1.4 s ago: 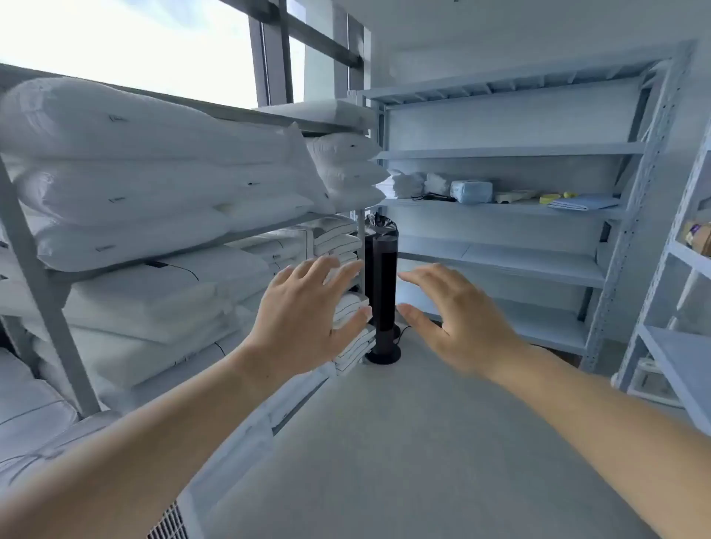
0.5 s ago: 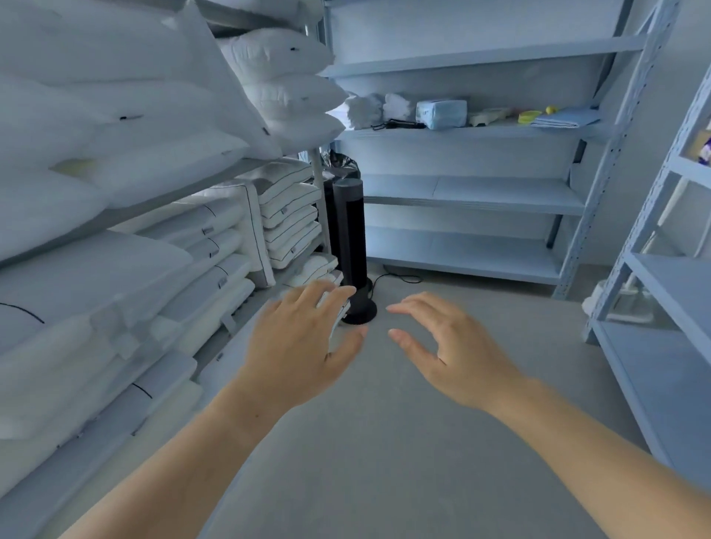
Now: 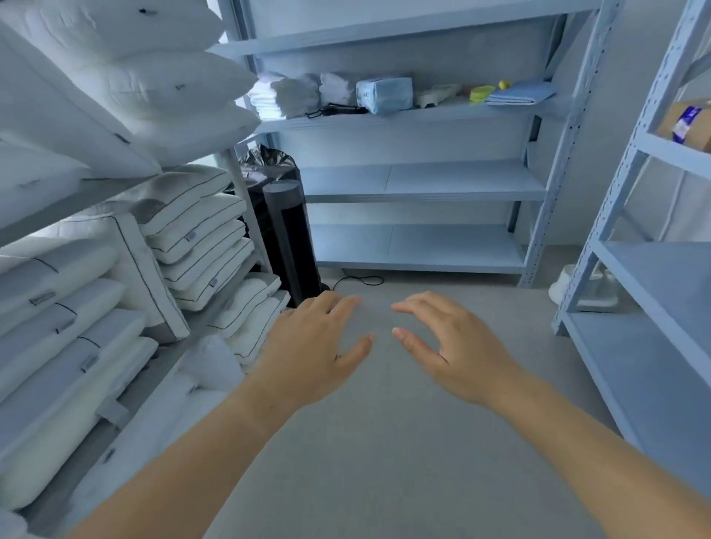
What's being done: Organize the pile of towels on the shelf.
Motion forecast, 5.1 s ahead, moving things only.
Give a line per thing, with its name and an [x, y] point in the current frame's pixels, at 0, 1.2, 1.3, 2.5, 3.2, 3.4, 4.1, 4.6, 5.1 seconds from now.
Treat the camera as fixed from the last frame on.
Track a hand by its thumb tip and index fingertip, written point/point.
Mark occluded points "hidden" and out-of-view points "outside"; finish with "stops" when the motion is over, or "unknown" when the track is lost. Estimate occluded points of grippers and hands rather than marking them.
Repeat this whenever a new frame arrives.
left hand: [374, 332]/[365, 296] [337, 173]/[334, 171] [342, 166]/[340, 166] [324, 114]/[323, 116] [308, 101]/[306, 101] [306, 102]/[304, 101] [291, 109]/[290, 103] [283, 117]/[288, 109] [276, 116]/[281, 108]
right hand: [395, 328]/[391, 308] [351, 166]/[349, 167] [356, 162]/[354, 161] [328, 114]/[326, 115] [313, 99]/[310, 99] [309, 96]/[306, 94] [298, 102]/[295, 97] [296, 106]/[293, 101] [292, 106]/[288, 102]

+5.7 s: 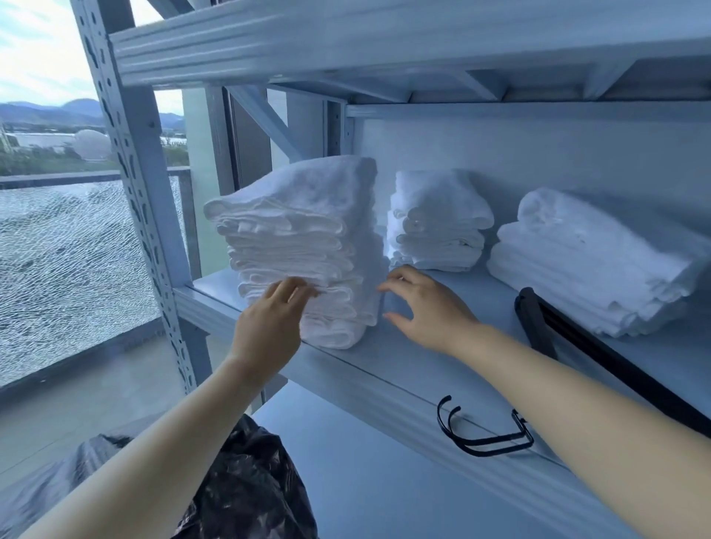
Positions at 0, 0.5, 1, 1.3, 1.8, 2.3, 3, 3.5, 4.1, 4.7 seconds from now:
large stack of folded white towels: [302, 247] [311, 244] [315, 236] [320, 234] [321, 232] [333, 233] [352, 222] stops
left hand: [281, 324]/[310, 297] [329, 330]/[353, 312] [306, 315]/[319, 302] [320, 296]/[323, 276] [329, 313]/[326, 286] [358, 295]/[365, 267] [429, 247]/[428, 227] [430, 228]/[434, 210] [418, 233]/[444, 199] [408, 229]/[432, 201]
right hand: [384, 312]/[376, 288] [382, 297]/[370, 258] [359, 295]/[341, 252] [359, 297]/[343, 241] [357, 300]/[335, 252] [419, 260]/[416, 217] [464, 256]/[458, 221] [474, 239]/[470, 213] [464, 240]/[464, 210] [463, 237]/[447, 203]

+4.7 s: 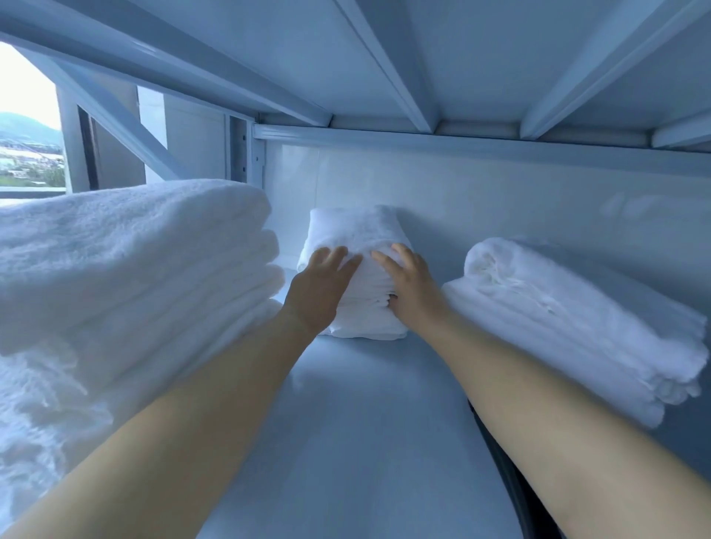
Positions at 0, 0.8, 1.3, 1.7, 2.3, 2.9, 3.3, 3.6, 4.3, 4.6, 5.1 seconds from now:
narrow stack of folded white towels: [578, 325] [578, 325] [578, 325] [578, 325] [578, 325] [578, 325] [578, 325] [578, 325] [575, 340] [557, 335] [547, 331]
left hand: [323, 286]/[356, 249] [350, 326]/[362, 267] [332, 323]/[368, 276] [327, 326]/[365, 275] [325, 315]/[375, 275] [326, 281]/[349, 242] [402, 316]/[413, 248] [512, 330]/[543, 252] [502, 317]/[567, 290] [477, 304]/[554, 272] [466, 288]/[537, 255]
right hand: [397, 295]/[375, 250] [385, 319]/[379, 265] [398, 331]/[379, 263] [393, 318]/[379, 260] [406, 323]/[385, 264] [375, 322]/[376, 269] [437, 296]/[430, 248] [552, 310]/[555, 250] [605, 360]/[619, 315] [571, 341]/[594, 299] [573, 328]/[590, 290]

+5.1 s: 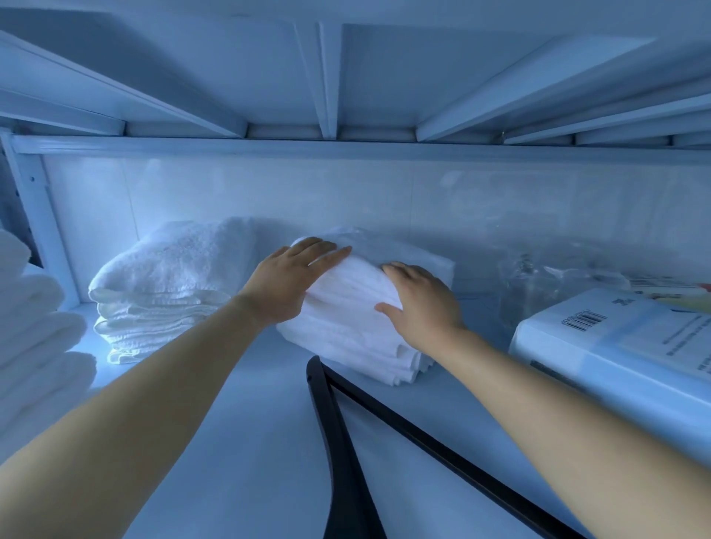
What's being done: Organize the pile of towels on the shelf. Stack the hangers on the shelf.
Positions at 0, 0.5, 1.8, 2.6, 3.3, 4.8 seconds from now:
narrow stack of folded white towels: [361, 306] [361, 305] [361, 302] [361, 299] [363, 288] [376, 291]
pair of black hangers: [378, 461] [378, 461] [378, 461] [378, 461] [378, 461] [434, 538]
left hand: [294, 284]/[342, 244] [305, 262]/[344, 234] [346, 329]/[361, 270] [383, 353]/[364, 277] [356, 354]/[346, 269] outside
right hand: [374, 299]/[382, 265] [381, 294]/[385, 274] [385, 316]/[387, 276] [391, 346]/[381, 273] [370, 335]/[360, 267] outside

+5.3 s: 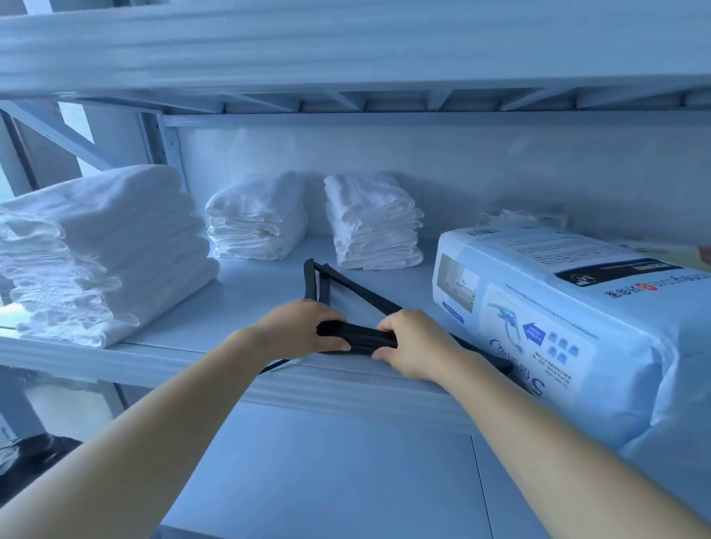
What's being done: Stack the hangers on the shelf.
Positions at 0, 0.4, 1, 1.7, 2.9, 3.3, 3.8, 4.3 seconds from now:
pair of black hangers: [361, 331] [315, 315] [329, 301] [323, 307] [307, 310] [285, 305] [291, 314] [298, 312]
left hand: [350, 344]/[345, 336] [303, 326]/[291, 323] [324, 308]/[309, 307] [324, 316]/[303, 319] [354, 294]/[349, 286] [393, 286]/[392, 272] [347, 305]/[339, 305] [279, 297]/[289, 313]
right hand: [372, 351]/[378, 349] [323, 330]/[329, 330] [342, 308]/[345, 303] [343, 315]/[342, 311] [371, 295]/[368, 276] [419, 260]/[413, 243] [351, 312]/[350, 296] [349, 310]/[346, 298]

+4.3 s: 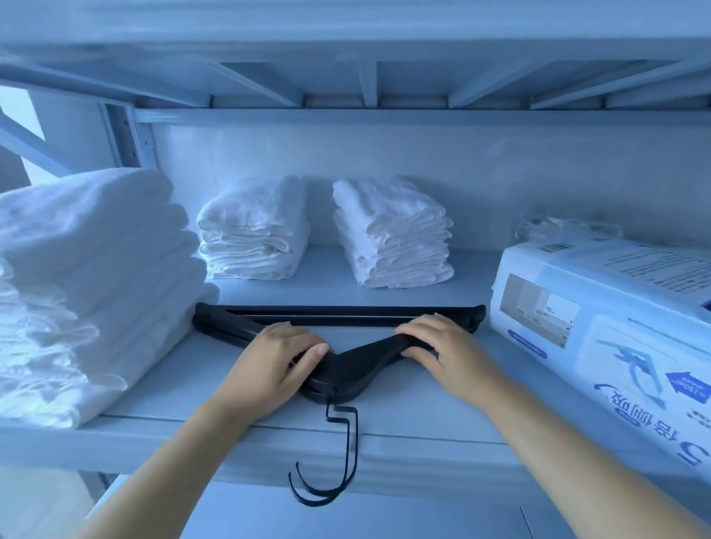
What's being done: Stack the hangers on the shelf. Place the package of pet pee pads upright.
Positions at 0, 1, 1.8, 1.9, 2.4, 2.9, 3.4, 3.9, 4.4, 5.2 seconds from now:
light blue package of pet pee pads: [617, 339] [617, 339] [617, 339] [617, 339] [612, 340] [592, 337] [593, 336] [598, 336] [593, 322] [642, 276]
left hand: [324, 341]/[330, 358] [330, 339]/[341, 337] [628, 380]/[642, 345] [710, 413]/outside outside outside outside outside outside outside
right hand: [402, 348]/[394, 332] [403, 352]/[395, 317] [685, 306]/[656, 259] outside outside outside outside outside outside outside

